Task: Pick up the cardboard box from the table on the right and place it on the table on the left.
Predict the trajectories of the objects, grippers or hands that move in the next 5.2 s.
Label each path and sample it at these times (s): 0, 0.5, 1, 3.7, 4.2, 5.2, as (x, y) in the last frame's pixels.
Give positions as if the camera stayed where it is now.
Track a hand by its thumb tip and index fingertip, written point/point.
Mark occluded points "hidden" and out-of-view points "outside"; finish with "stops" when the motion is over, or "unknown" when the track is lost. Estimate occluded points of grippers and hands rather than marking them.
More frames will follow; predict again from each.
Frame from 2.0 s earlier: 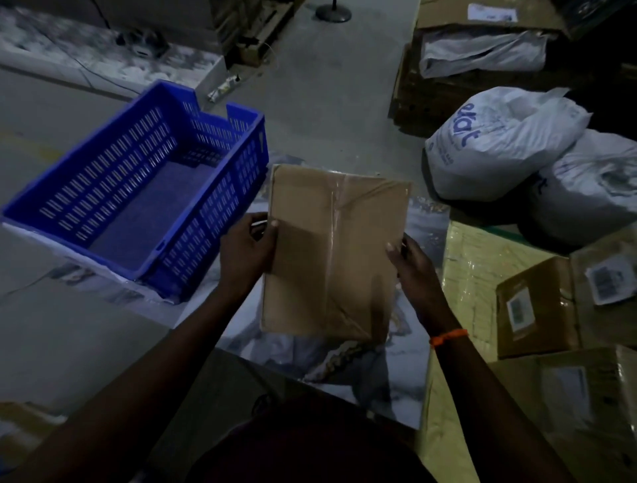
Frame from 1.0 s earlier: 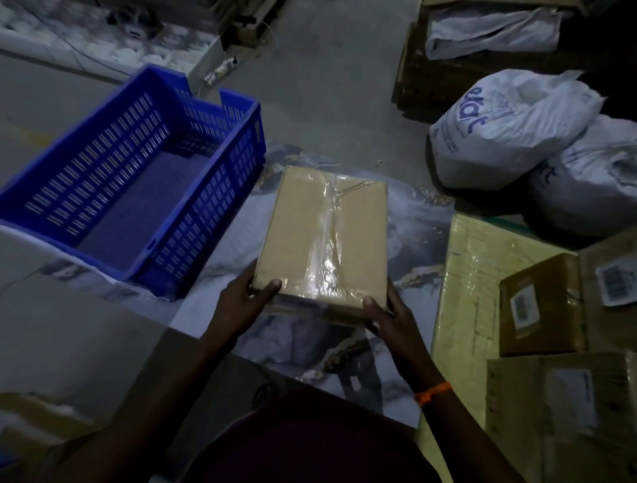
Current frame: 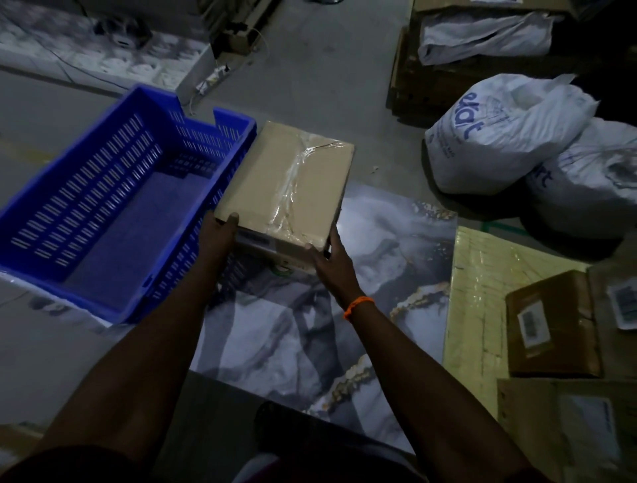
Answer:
worn cardboard box with UN 3481 mark: hidden hidden outside (345, 440) (360, 402) (356, 384)
left hand: (236, 215)/(225, 210) (272, 270)/(270, 268) (417, 467)/(409, 432) (188, 398)/(254, 398) (215, 476)/(278, 450) (345, 372)/(326, 326)
right hand: (305, 244)/(321, 221) (328, 279)/(348, 254) outside outside/(455, 478) (437, 466)/(444, 442) (364, 343)/(388, 311)

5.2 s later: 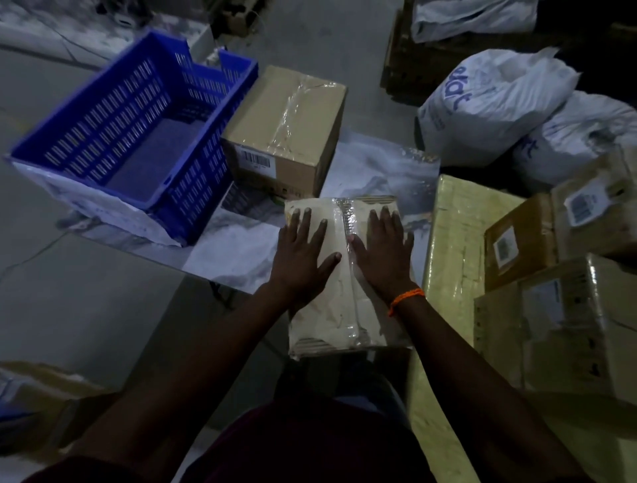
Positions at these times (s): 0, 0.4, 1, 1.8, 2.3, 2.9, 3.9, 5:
worn cardboard box with UN 3481 mark: (346, 276) (350, 267) (363, 234) (361, 226) (360, 225) (377, 223) (357, 291) (380, 227)
left hand: (336, 254)/(321, 220) (318, 216)/(300, 204) (282, 152)/(296, 159) (286, 234)/(280, 212) (294, 212)/(286, 188) (317, 230)/(307, 189) (298, 283)/(295, 284) (301, 206)/(303, 209)
right hand: (353, 234)/(374, 212) (385, 200)/(390, 192) (453, 159)/(427, 161) (430, 252)/(439, 228) (435, 226)/(439, 222) (436, 244)/(450, 202) (417, 292)/(418, 289) (485, 228)/(457, 230)

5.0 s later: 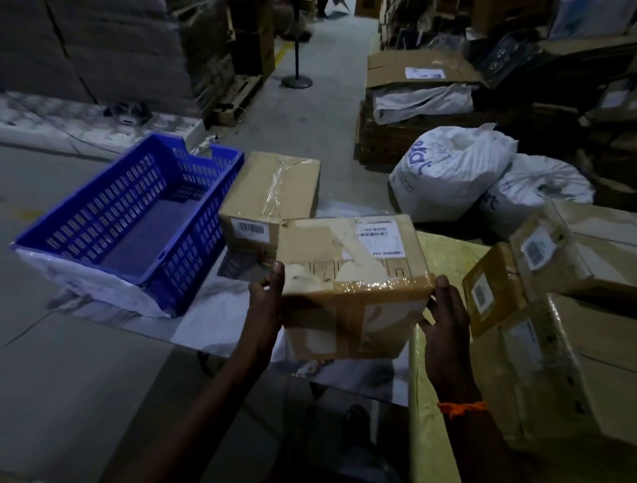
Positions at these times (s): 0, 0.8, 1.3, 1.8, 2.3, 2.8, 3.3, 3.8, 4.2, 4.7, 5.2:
worn cardboard box with UN 3481 mark: (353, 284) (310, 283) (286, 283) (286, 311) (307, 311) (323, 310) (326, 333) (326, 331) (335, 294) stops

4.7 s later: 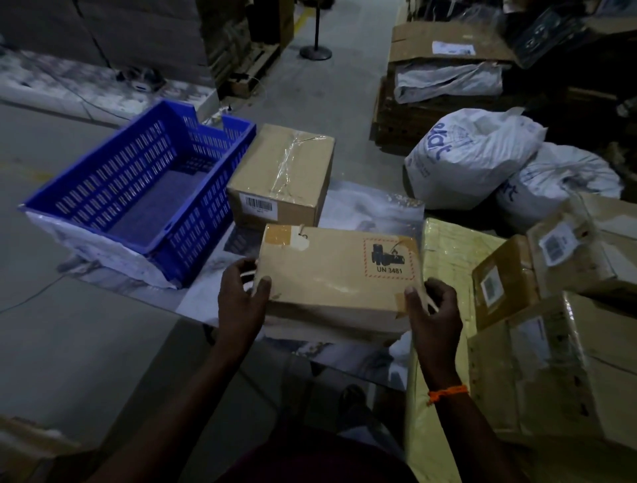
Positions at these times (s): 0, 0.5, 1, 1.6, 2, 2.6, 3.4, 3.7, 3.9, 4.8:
worn cardboard box with UN 3481 mark: (338, 279) (340, 280) (339, 279) (339, 280) (340, 282) (337, 299) (331, 313) (331, 312) (332, 311) (336, 314)
left hand: (267, 278)/(256, 261) (329, 274)/(329, 251) (329, 274)/(328, 250) (308, 275)/(301, 244) (292, 256)/(281, 239) (267, 300)/(262, 293) (325, 306)/(319, 276) (324, 307)/(317, 278) (317, 327)/(312, 294) (292, 321)/(276, 286)
right hand: (410, 288)/(426, 282) (339, 272)/(344, 249) (336, 275)/(343, 249) (370, 277)/(380, 247) (390, 257)/(398, 248) (415, 303)/(421, 296) (337, 299)/(346, 271) (337, 300)/(346, 272) (343, 328)/(352, 296) (385, 309)/(398, 285)

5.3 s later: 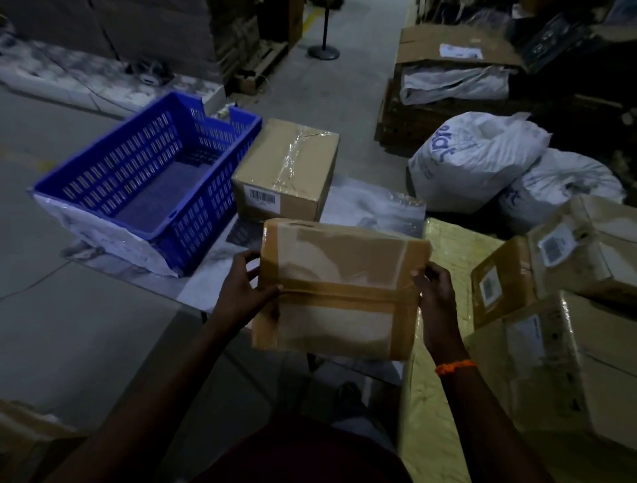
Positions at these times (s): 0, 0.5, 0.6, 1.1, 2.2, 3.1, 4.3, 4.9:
worn cardboard box with UN 3481 mark: (340, 291) (335, 283) (334, 284) (334, 282) (333, 282) (326, 288) stops
left hand: (289, 283)/(262, 251) (261, 285)/(255, 278) (265, 285)/(254, 275) (323, 277)/(320, 251) (304, 299)/(297, 264) (263, 298)/(245, 277) (315, 298)/(306, 268) (301, 340)/(296, 309)
right hand: (413, 274)/(418, 265) (423, 294)/(417, 298) (417, 293)/(419, 294) (337, 275)/(344, 249) (365, 301)/(376, 276) (391, 305)/(402, 294) (336, 295)/(348, 270) (342, 341)/(348, 313)

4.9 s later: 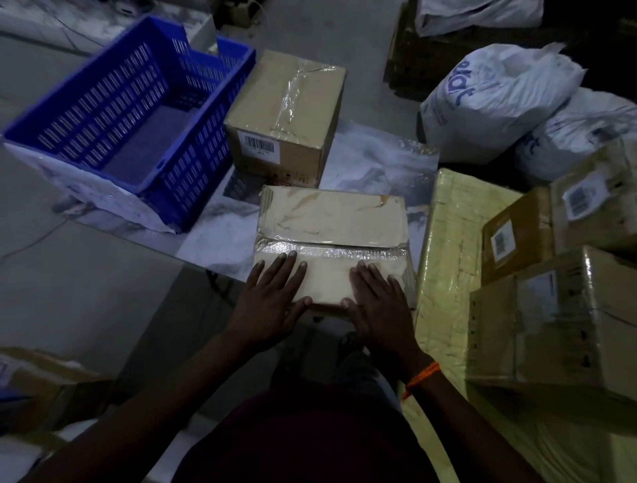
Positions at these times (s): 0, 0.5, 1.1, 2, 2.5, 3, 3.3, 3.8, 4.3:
worn cardboard box with UN 3481 mark: (333, 249) (336, 250) (346, 225) (340, 234) (340, 234) (319, 230) (283, 214) (290, 201) (298, 214)
left hand: (306, 298)/(300, 266) (286, 229)/(274, 212) (271, 220)/(261, 214) (321, 225)/(316, 199) (322, 227)/(316, 201) (286, 219)/(283, 186) (234, 196)/(228, 178) (278, 166)/(255, 131) (240, 198)/(232, 176)
right hand: (347, 298)/(354, 270) (384, 233)/(405, 225) (435, 230)/(429, 237) (336, 227)/(347, 201) (336, 227)/(347, 201) (381, 227)/(404, 197) (346, 202)/(346, 184) (358, 201)/(369, 197) (333, 205)/(371, 174)

